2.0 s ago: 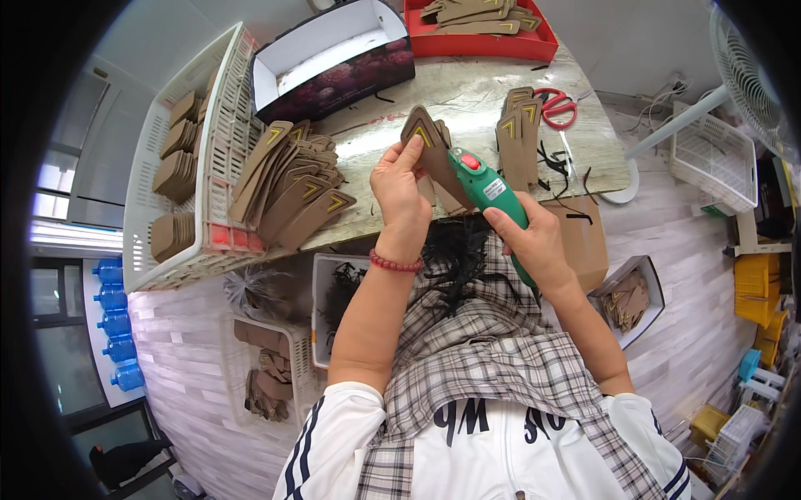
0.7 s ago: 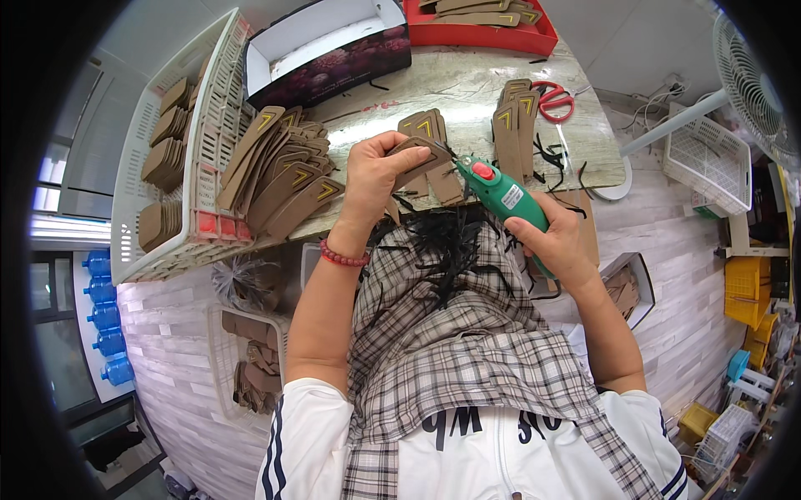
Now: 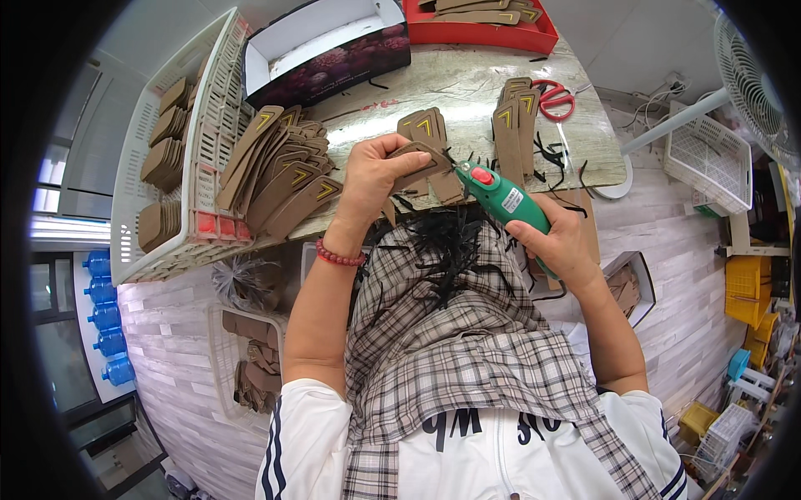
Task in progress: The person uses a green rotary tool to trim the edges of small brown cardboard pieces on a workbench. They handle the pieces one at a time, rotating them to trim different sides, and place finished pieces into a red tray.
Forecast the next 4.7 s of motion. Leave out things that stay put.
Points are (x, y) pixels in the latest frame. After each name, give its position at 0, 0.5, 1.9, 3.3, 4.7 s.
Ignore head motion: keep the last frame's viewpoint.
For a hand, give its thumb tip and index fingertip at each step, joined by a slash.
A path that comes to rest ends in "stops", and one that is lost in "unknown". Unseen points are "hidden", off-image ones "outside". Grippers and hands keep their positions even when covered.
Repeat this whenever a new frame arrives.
green rotary trimming tool: (507, 203) (508, 207) (492, 180) (508, 182) (522, 196)
brown piece with yellow chevron: (417, 166) (266, 141) (237, 154) (237, 154) hidden
brown piece with yellow chevron: (442, 177) (442, 177) (435, 142) (388, 159) hidden
left hand: (427, 156)/(425, 155) (285, 112)/(288, 115) (413, 120)/(411, 124) (391, 133)/(396, 129) (293, 109)/(283, 92)
right hand: (508, 227)/(513, 209) (508, 227)/(513, 211) (489, 204)/(499, 195) (505, 216)/(516, 193) (520, 218)/(523, 207)

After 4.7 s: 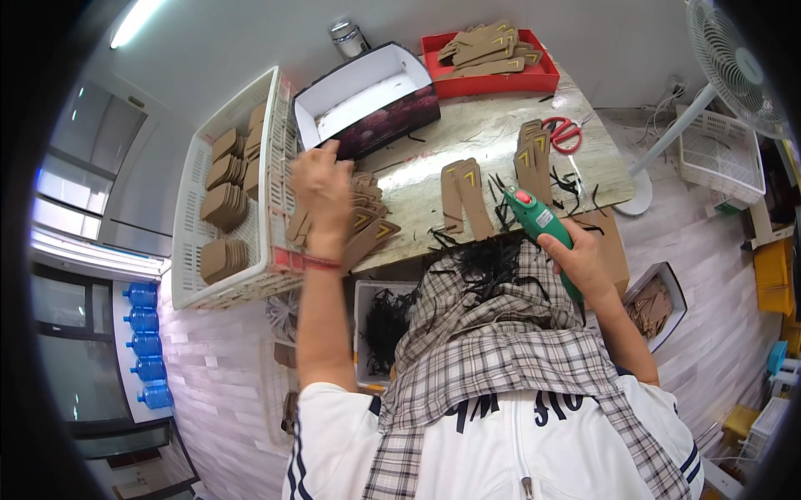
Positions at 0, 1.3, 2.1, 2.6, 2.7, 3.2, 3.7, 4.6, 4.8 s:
green rotary trimming tool: (539, 221) (525, 210) (538, 205) (544, 220) (545, 224) (543, 227) (526, 212) (532, 206) (540, 215)
brown piece with yellow chevron: (473, 200) (478, 181) (464, 205) (315, 178) (310, 188) (303, 203) stops
brown piece with yellow chevron: hidden hidden (471, 217) (471, 217) (471, 217) (471, 217) (484, 184) (478, 214) (386, 172)
left hand: (350, 163)/(341, 149) (461, 163)/(459, 163) (460, 177)/(464, 174) (318, 161)/(318, 158) (306, 162)/(298, 151) (461, 188)/(451, 167) (456, 163)/(456, 161) (471, 181)/(473, 182) (378, 161)/(379, 159)
right hand: (539, 239)/(542, 231) (525, 228)/(530, 223) (535, 225)/(541, 215) (542, 241)/(549, 228) (544, 243)/(549, 232) (542, 243)/(548, 237) (526, 230)/(533, 225) (529, 226)/(536, 215) (537, 234)/(543, 224)

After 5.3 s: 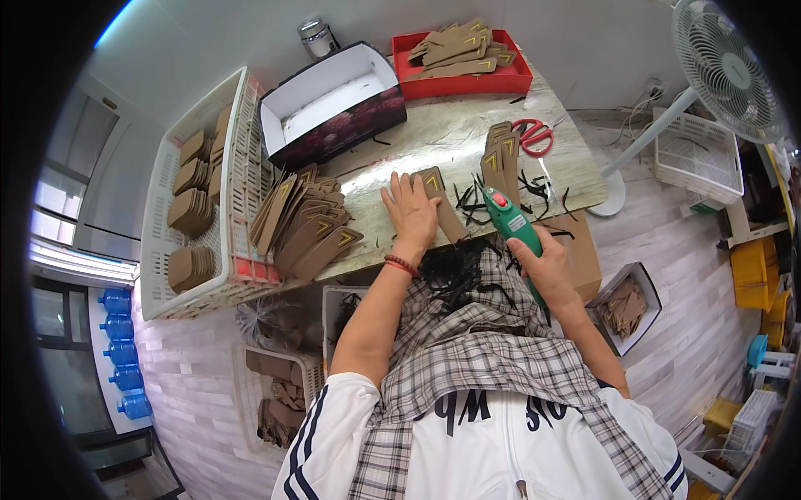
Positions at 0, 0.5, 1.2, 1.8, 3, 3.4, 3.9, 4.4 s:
green rotary trimming tool: (513, 224) (497, 221) (501, 214) (504, 216) (506, 224) (488, 219) (494, 215) (500, 212)
brown piece with yellow chevron: (443, 206) (450, 189) (470, 210) (442, 217) (272, 215) stops
brown piece with yellow chevron: (406, 212) (406, 212) (406, 212) hidden (423, 206) (434, 191) (453, 191) (455, 224)
left hand: (434, 199)/(419, 178) (427, 173)/(427, 170) (454, 186)/(456, 186) (441, 185)/(444, 184) (424, 186)/(410, 180) (416, 172)/(418, 170) (440, 175)/(444, 173) (447, 194)/(450, 192)
right hand: (509, 243)/(517, 234) (495, 238)/(504, 229) (497, 233)/(505, 226) (502, 236)/(509, 227) (504, 241)/(509, 234) (488, 238)/(495, 230) (491, 234)/(498, 228) (496, 232)/(504, 224)

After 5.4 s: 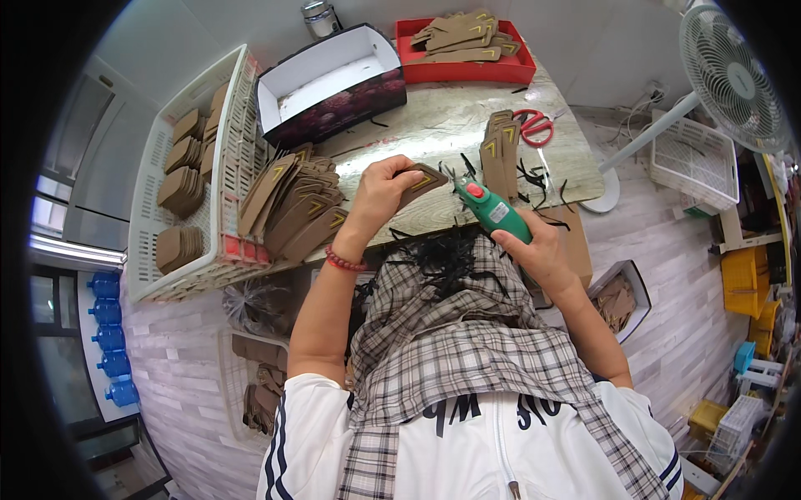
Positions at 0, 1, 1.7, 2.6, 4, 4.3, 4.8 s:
green rotary trimming tool: (496, 214) (542, 225) (521, 206) (531, 209) (517, 207) (547, 221) (539, 230)
brown piece with yellow chevron: (414, 185) (259, 195) stops
brown piece with yellow chevron: (493, 165) (487, 175) (484, 167) (462, 176) (429, 182) (375, 182) (375, 182)
brown piece with yellow chevron: hidden hidden hidden hidden (516, 154) (516, 154) (480, 180)
stack of brown chevron pieces: (501, 152) (501, 152) (501, 152) (501, 152) (501, 152) (501, 152) (476, 168)
left hand: (415, 173)/(414, 179) (482, 155)/(466, 147) (472, 149)/(470, 148) (466, 156)/(469, 158) (431, 176)/(428, 179) (468, 148)/(463, 124) (466, 169)/(471, 140)
right hand: (494, 234)/(506, 216) (539, 240)/(541, 238) (517, 223)/(523, 214) (526, 228)/(531, 220) (516, 227)/(521, 219) (544, 236)/(544, 237) (537, 241)/(537, 245)

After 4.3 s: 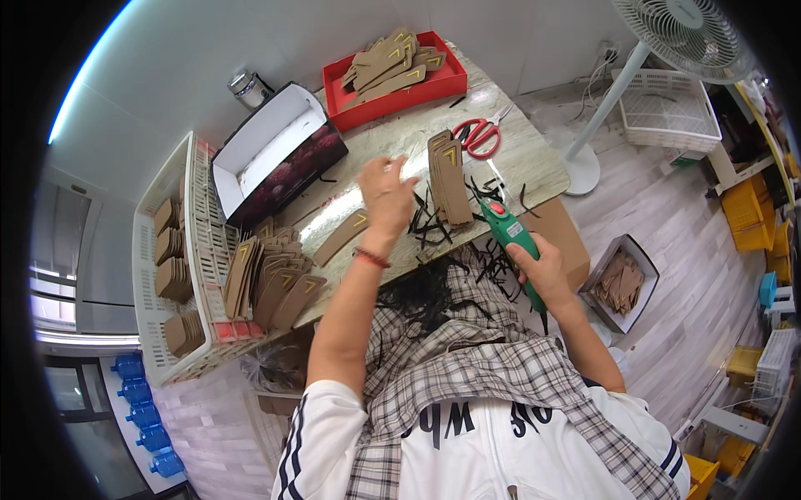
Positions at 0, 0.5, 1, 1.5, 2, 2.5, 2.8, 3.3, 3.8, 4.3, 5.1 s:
green rotary trimming tool: (509, 231) (505, 242) (478, 233) (456, 242) (463, 231) (475, 239) (476, 241) (478, 243) (478, 245) (470, 246) (491, 240)
brown piece with yellow chevron: (456, 182) (424, 215) (406, 230) (398, 221) (429, 241) (390, 235) (391, 228) (393, 228) (397, 229) (397, 235) (337, 242)
stack of brown chevron pieces: (449, 179) (424, 203) (388, 221) stops
left hand: (416, 180)/(405, 159) (421, 201)/(417, 172) (392, 202)/(388, 201) (387, 203)/(385, 204) (416, 215)/(414, 215) (399, 211)/(401, 209) (402, 212)/(403, 212) (402, 213)/(401, 214) (404, 218)/(403, 218) (404, 222)/(403, 223) (418, 211)/(413, 180)
right hand: (509, 247)/(512, 247) (504, 254)/(507, 256) (476, 251)/(482, 244) (456, 263)/(467, 249) (461, 253)/(470, 241) (474, 260)/(481, 246) (478, 262)/(485, 246) (482, 264)/(487, 248) (483, 265)/(488, 250) (475, 265)/(483, 251) (491, 256)/(497, 252)

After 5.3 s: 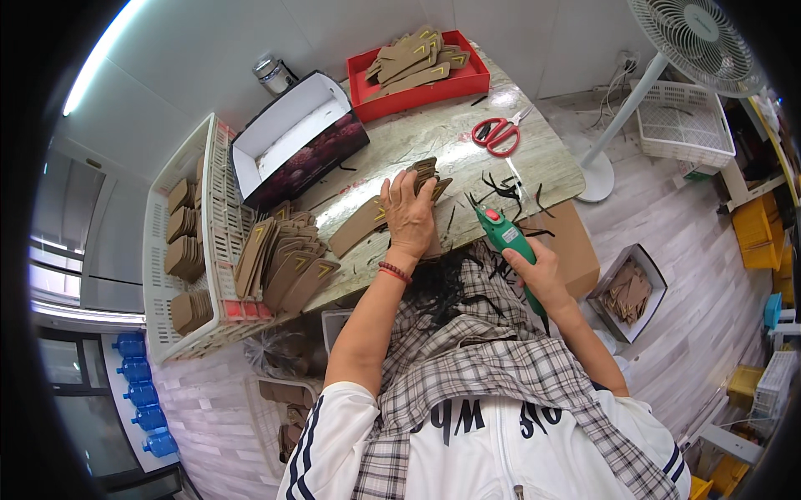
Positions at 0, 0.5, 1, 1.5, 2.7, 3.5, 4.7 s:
green rotary trimming tool: (507, 237) (494, 232) (489, 234) (490, 234) (497, 229) (501, 235) (485, 230)
brown piece with yellow chevron: (432, 206) (434, 215) (433, 211) (437, 213) (420, 233) (342, 231) (342, 231)
brown piece with yellow chevron: hidden hidden hidden hidden hidden (417, 223) (445, 207)
left hand: (429, 202)/(433, 182) (416, 186)/(409, 181) (421, 188)/(418, 188) (425, 190)/(424, 189) (427, 197)/(427, 197) (416, 206)/(404, 188) (425, 190)/(427, 191)
right hand: (506, 253)/(511, 251) (491, 251)/(499, 243) (488, 253)/(498, 243) (488, 255)/(498, 242) (496, 250)/(504, 235) (500, 251)/(507, 243) (482, 249)/(491, 242)

